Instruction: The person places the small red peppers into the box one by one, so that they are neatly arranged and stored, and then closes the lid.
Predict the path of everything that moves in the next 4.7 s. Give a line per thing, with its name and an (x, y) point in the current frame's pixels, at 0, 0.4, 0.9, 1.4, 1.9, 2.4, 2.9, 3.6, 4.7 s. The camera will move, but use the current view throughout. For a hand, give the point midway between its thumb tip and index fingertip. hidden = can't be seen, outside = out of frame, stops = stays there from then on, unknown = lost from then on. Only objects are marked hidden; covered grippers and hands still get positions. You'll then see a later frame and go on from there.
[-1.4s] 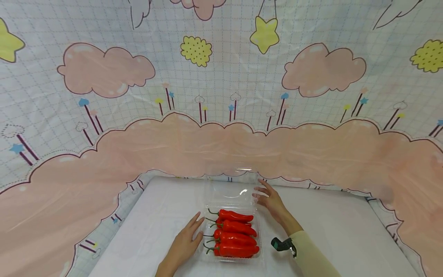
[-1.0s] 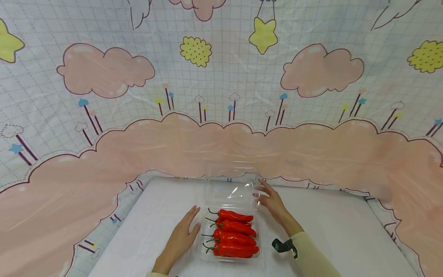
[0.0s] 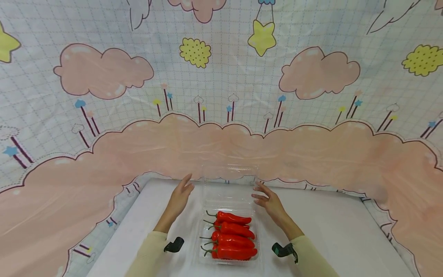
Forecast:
clear plastic clamshell box: (230, 219) (229, 219) (230, 219) (229, 220) (229, 223) (229, 226) (229, 228) (230, 220) (230, 220)
left hand: (188, 178) (191, 172) (196, 169) (195, 173) (194, 179) (192, 190) (192, 197) (195, 207) (196, 223)
right hand: (251, 191) (251, 192) (251, 190) (255, 184) (255, 186) (255, 195) (255, 202) (255, 211) (253, 227)

